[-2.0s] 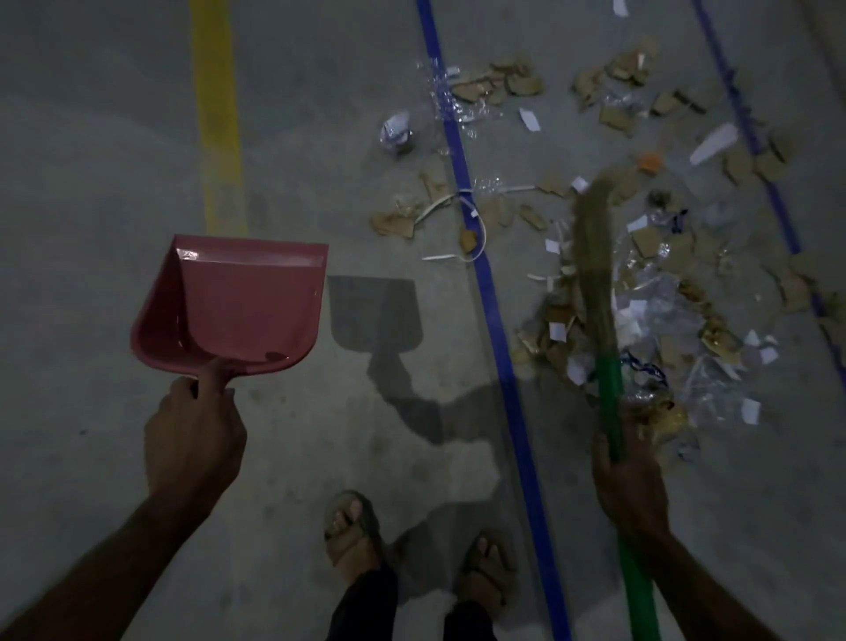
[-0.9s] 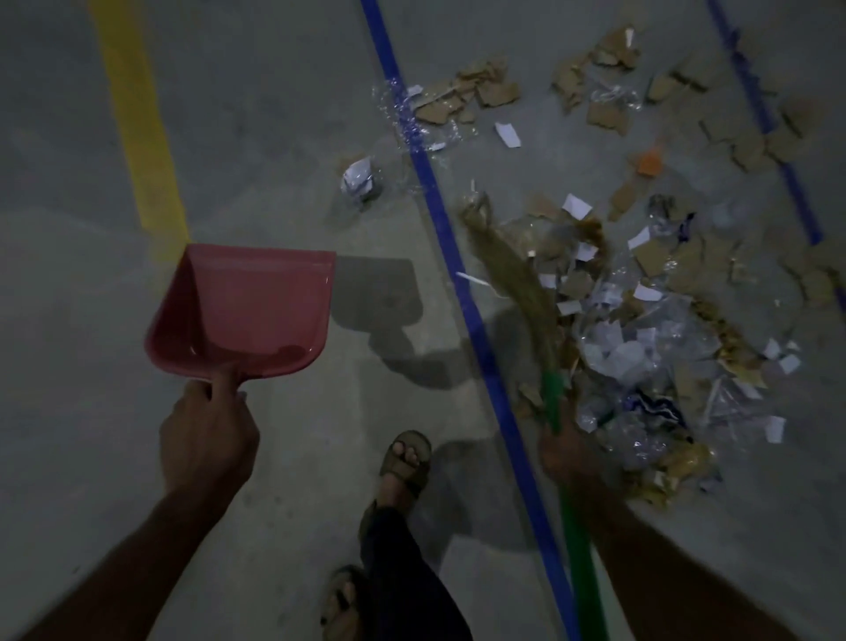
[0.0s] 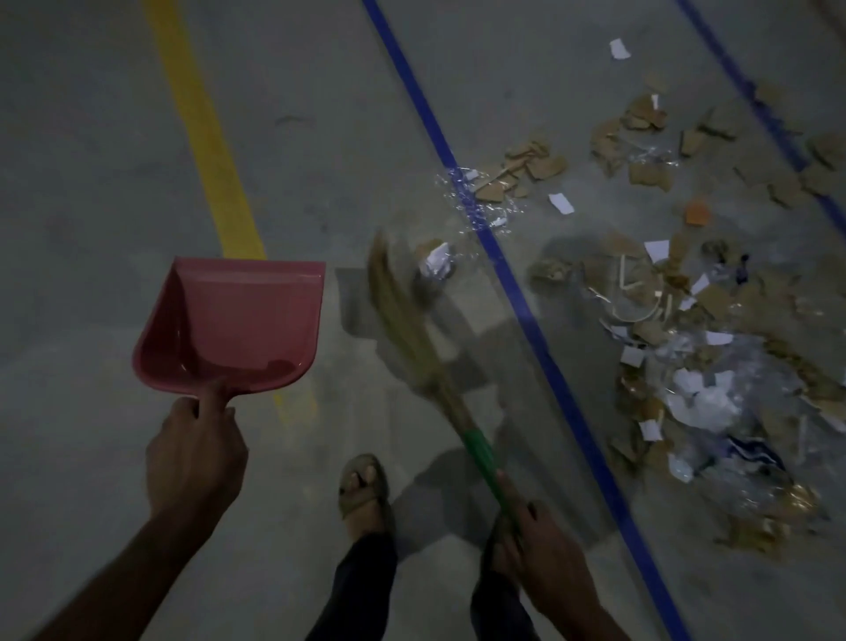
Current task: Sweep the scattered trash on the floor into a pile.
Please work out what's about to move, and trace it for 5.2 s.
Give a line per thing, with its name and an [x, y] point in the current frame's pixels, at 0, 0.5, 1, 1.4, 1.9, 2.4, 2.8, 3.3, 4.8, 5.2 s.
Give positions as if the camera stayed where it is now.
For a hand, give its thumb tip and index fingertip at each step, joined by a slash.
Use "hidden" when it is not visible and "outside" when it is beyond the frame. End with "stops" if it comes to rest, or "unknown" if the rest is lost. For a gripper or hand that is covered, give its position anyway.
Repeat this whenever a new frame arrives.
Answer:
red plastic dustpan: [234, 325] [221, 288] [352, 203] [390, 145] [302, 78] [230, 56] [328, 59] [446, 6] outside outside
grass broom with green handle: [476, 439] [395, 333] [584, 350] [641, 349] [534, 286] [347, 205] [522, 235] [653, 223] [594, 91] [520, 52]
cardboard, paper and plastic scraps: [701, 350] [701, 350] [717, 321] [742, 295] [691, 215] [621, 177] [644, 161] [737, 144] [668, 50] [695, 38]
crumpled white paper ball: [436, 262] [436, 262] [577, 260] [598, 261] [625, 263] stops
left hand: [225, 421]/[224, 395] [208, 370]/[205, 345] [328, 270]/[331, 248] [360, 208]/[363, 187] [270, 141]/[273, 121] [190, 114]/[197, 92] [289, 105]/[296, 87] [403, 49]/[412, 31] outside outside
right hand: [502, 526]/[497, 473] [399, 377]/[400, 359] [566, 381]/[584, 378] [619, 409]/[653, 383] [506, 352]/[541, 308] [351, 223]/[360, 223] [500, 253]/[514, 260] [613, 254]/[652, 248] [561, 106]/[592, 110] [500, 72]/[518, 69]

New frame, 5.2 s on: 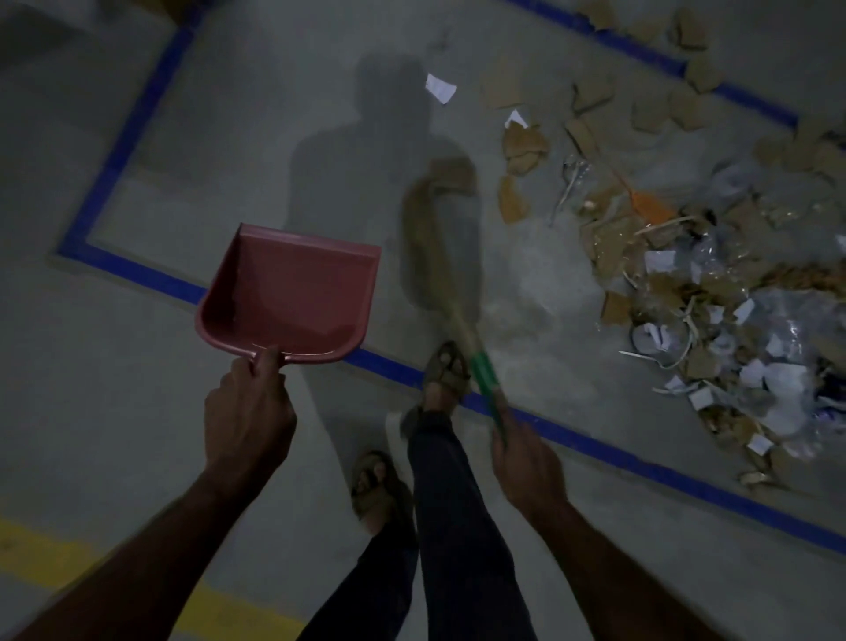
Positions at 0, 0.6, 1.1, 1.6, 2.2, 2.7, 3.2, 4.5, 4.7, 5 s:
red plastic dustpan: [292, 295] [406, 168] [439, 69] [317, 102] [361, 23] outside outside outside outside outside
grass broom with green handle: [480, 363] [578, 283] [677, 233] [422, 174] [531, 170] [636, 147] [479, 73] outside outside [619, 69]
cardboard, paper and plastic scraps: [734, 311] [766, 207] [817, 136] [726, 112] [681, 84] [784, 42] [719, 268] [719, 268] [719, 268] [783, 39]
left hand: [274, 388]/[272, 361] [378, 241]/[381, 220] [406, 141]/[408, 119] [270, 169]/[282, 147] [306, 81]/[321, 62] [406, 29]/[423, 12] outside outside outside outside
right hand: [498, 429]/[502, 393] [582, 323]/[596, 297] [654, 294]/[692, 264] [419, 234]/[437, 195] [520, 195]/[539, 190] [595, 193]/[644, 172] [474, 124]/[493, 84] outside/[494, 24] [495, 6]/outside [599, 70]/[595, 99]

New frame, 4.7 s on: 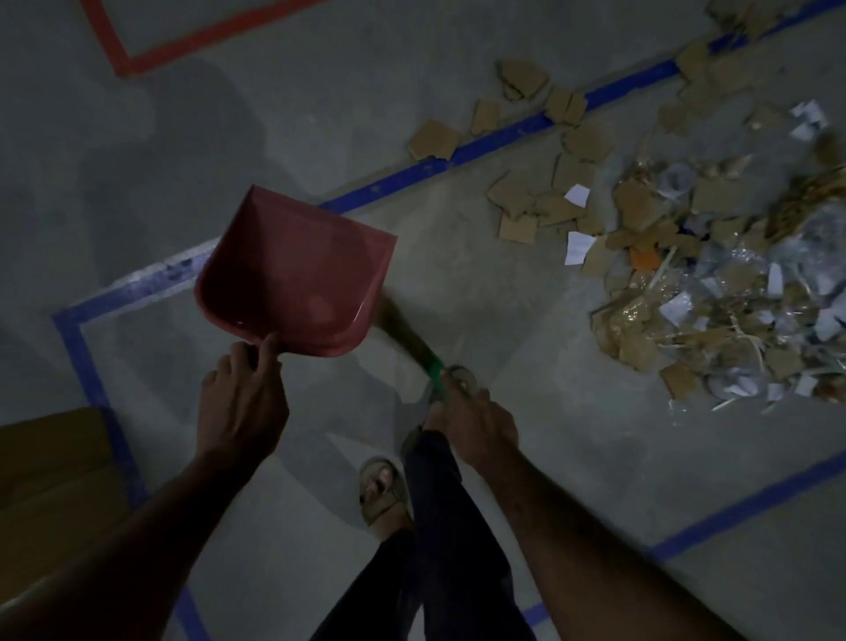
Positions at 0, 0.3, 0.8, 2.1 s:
red plastic dustpan: [296, 274] [367, 211] [429, 131] [384, 17]
grass broom with green handle: [438, 371] [588, 332] [639, 331] [564, 224]
cardboard, paper and plastic scraps: [727, 264] [743, 237] [789, 201] [714, 119]
left hand: [270, 374]/[274, 345] [331, 303]/[337, 278] [373, 228]/[384, 196] [295, 79]/[318, 53]
right hand: [450, 408]/[449, 368] [583, 368]/[591, 377] [623, 395]/[661, 355] [539, 252]/[546, 274]

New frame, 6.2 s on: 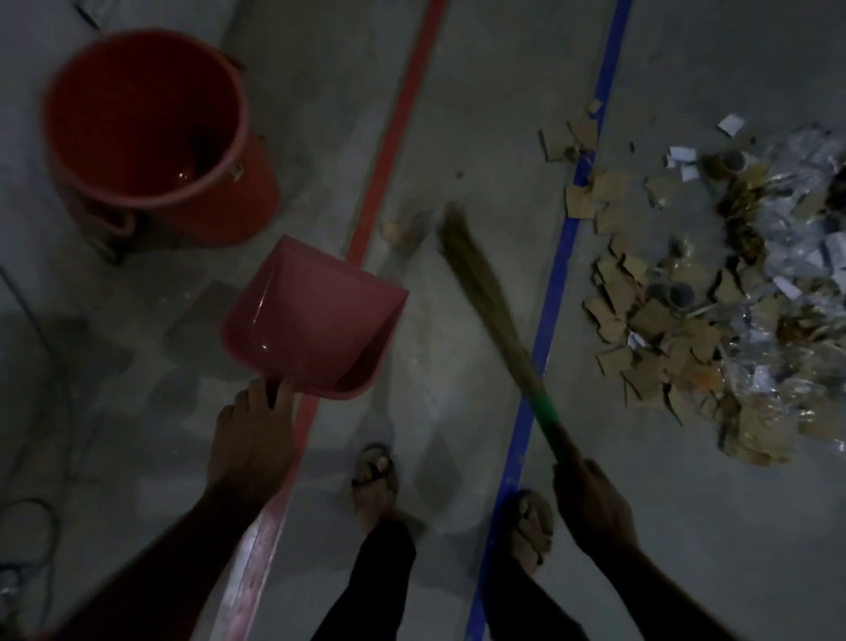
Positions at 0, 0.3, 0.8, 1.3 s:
red plastic dustpan: [316, 319] [314, 283] [432, 238] [534, 206]
grass broom with green handle: [542, 406] [419, 326] [596, 328] [770, 330]
cardboard, paper and plastic scraps: [740, 297] [740, 297] [782, 282] [819, 267]
left hand: [272, 420]/[276, 385] [273, 370]/[273, 349] [404, 289]/[389, 279] [488, 249]/[483, 239]
right hand: [542, 419]/[540, 437] [433, 361]/[435, 328] unknown

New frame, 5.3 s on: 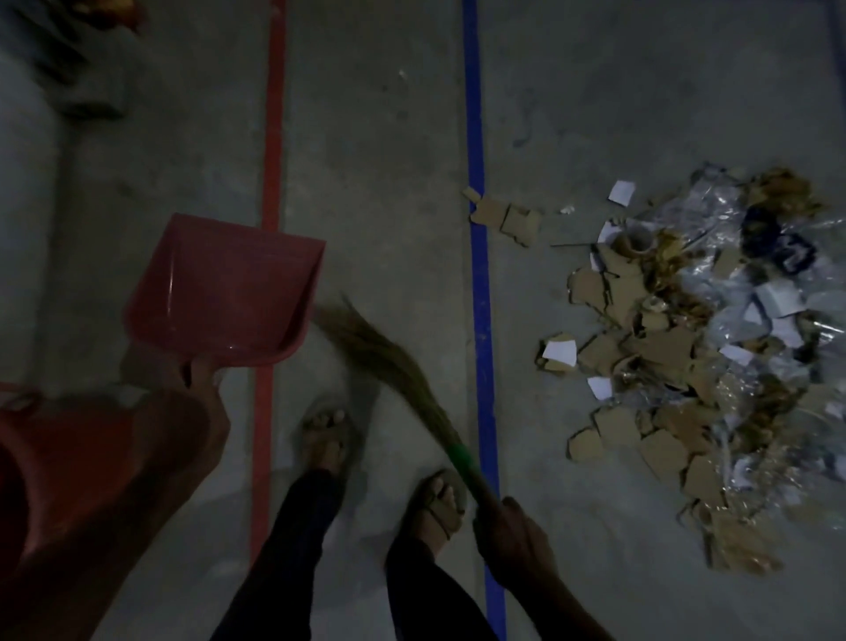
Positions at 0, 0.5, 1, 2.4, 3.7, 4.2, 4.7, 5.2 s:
red plastic dustpan: hidden hidden [170, 209] outside [597, 10] [749, 63] [799, 38] [767, 134]
grass broom with green handle: hidden hidden [305, 334] [413, 175] [605, 256] [648, 250] [685, 199] [567, 263]
cardboard, paper and plastic scraps: [714, 350] [711, 353] [710, 355] [710, 355] [772, 215] outside outside [838, 225]

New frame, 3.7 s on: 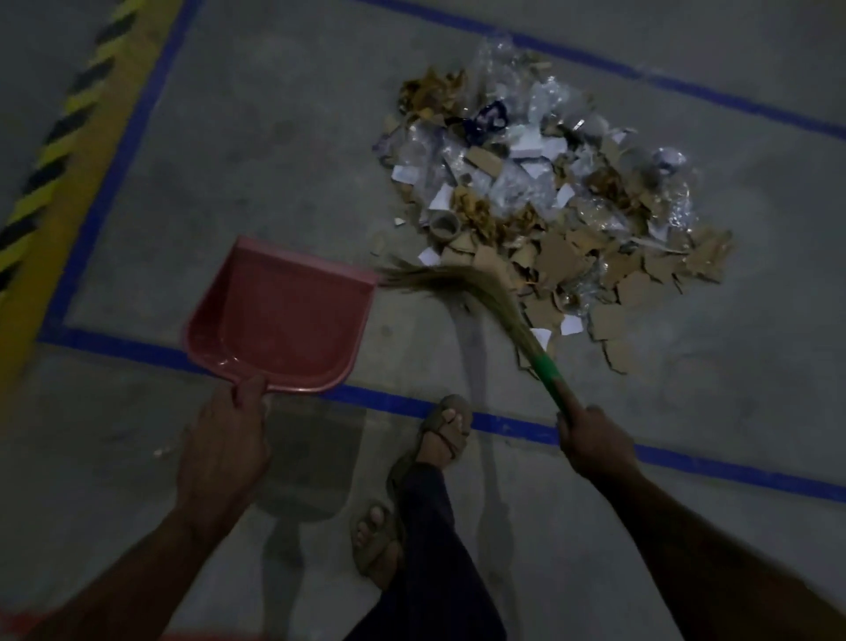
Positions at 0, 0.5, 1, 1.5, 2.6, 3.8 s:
red plastic dustpan: [283, 317] [398, 173] [391, 119] [449, 160] [474, 145] [545, 143]
grass broom with green handle: [545, 367] [570, 343] [535, 297] [516, 384] [463, 369] [646, 355]
cardboard, paper and plastic scraps: [542, 198] [577, 149] [558, 94] [560, 143] [578, 140] [601, 143]
left hand: [255, 419]/[253, 388] [349, 252]/[356, 228] [315, 164]/[336, 156] [382, 184]/[399, 174] [401, 166]/[422, 155] [489, 172]/[493, 167]
right hand: [560, 413]/[560, 375] [567, 404]/[596, 364] [504, 341]/[549, 317] [488, 393]/[507, 400] [429, 387]/[469, 378] [622, 371]/[649, 370]

